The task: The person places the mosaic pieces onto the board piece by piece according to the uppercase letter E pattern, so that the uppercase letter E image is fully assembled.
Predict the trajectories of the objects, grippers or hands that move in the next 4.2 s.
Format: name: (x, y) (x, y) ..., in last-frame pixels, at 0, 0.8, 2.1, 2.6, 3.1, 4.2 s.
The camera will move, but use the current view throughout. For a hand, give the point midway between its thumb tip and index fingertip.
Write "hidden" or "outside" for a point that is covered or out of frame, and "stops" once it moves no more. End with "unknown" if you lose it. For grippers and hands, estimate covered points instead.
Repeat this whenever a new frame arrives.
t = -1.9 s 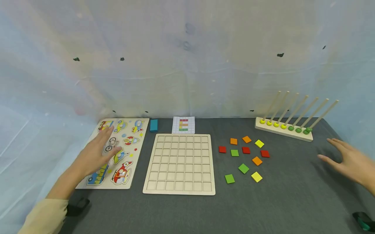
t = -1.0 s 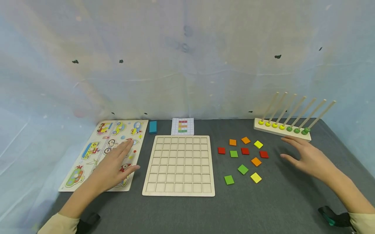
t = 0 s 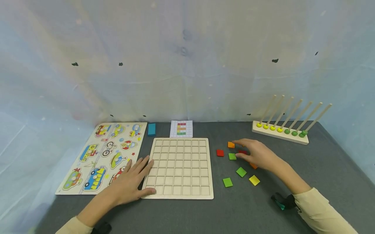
red square tile: (220, 153) (220, 153) (216, 149) (198, 145) (181, 144) (172, 149)
right hand: (232, 150) (218, 152) (210, 145) (193, 140) (177, 141) (168, 147)

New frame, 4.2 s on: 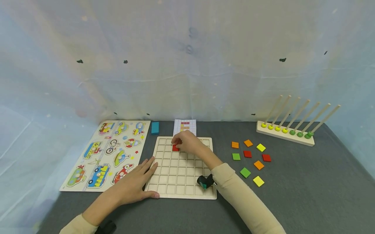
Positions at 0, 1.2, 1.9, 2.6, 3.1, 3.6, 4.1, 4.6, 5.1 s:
red square tile: (247, 154) (247, 154) (247, 154) (248, 155) (243, 152) (231, 150) (219, 150) (204, 150) (187, 150)
right hand: (171, 146) (205, 152) (243, 151) (245, 154) (240, 149) (227, 147) (215, 147) (200, 147) (183, 147)

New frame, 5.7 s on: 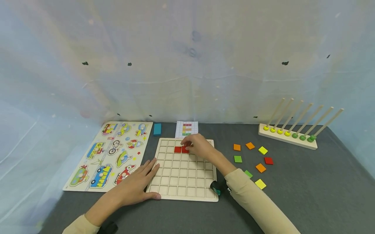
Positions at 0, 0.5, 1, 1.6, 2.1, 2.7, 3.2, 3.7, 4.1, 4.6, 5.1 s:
red square tile: (268, 161) (268, 161) (268, 161) (268, 161) (268, 160) (267, 161) (253, 153) (237, 151) (226, 151) (207, 149) (192, 150)
right hand: (181, 147) (183, 148) (213, 145) (257, 153) (266, 160) (264, 157) (250, 150) (235, 148) (222, 148) (203, 146) (187, 147)

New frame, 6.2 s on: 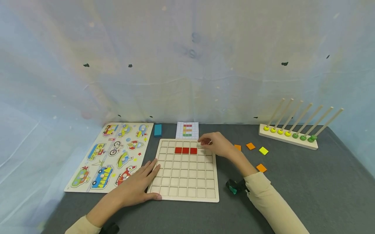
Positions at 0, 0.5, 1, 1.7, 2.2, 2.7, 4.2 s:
yellow square tile: (264, 151) (264, 151) (264, 151) (263, 152) (255, 149) (242, 150) (191, 156)
right hand: (198, 145) (230, 143) (257, 146) (260, 149) (254, 146) (240, 146) (186, 154)

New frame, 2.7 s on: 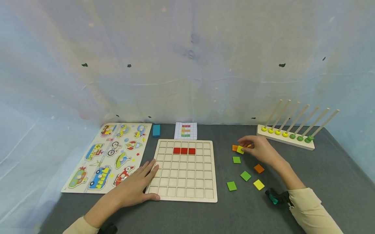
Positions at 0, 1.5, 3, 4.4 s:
yellow square tile: (240, 150) (190, 156) (175, 157) (176, 158)
right hand: (238, 147) (185, 154) (171, 155) (231, 148)

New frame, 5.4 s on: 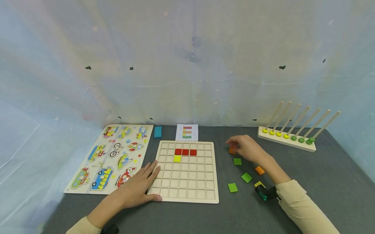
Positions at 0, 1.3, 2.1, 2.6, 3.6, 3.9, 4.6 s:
orange square tile: (233, 151) (195, 156) (177, 166) stops
right hand: (228, 148) (187, 155) (170, 162) (170, 164) (192, 154) (211, 149) (246, 144)

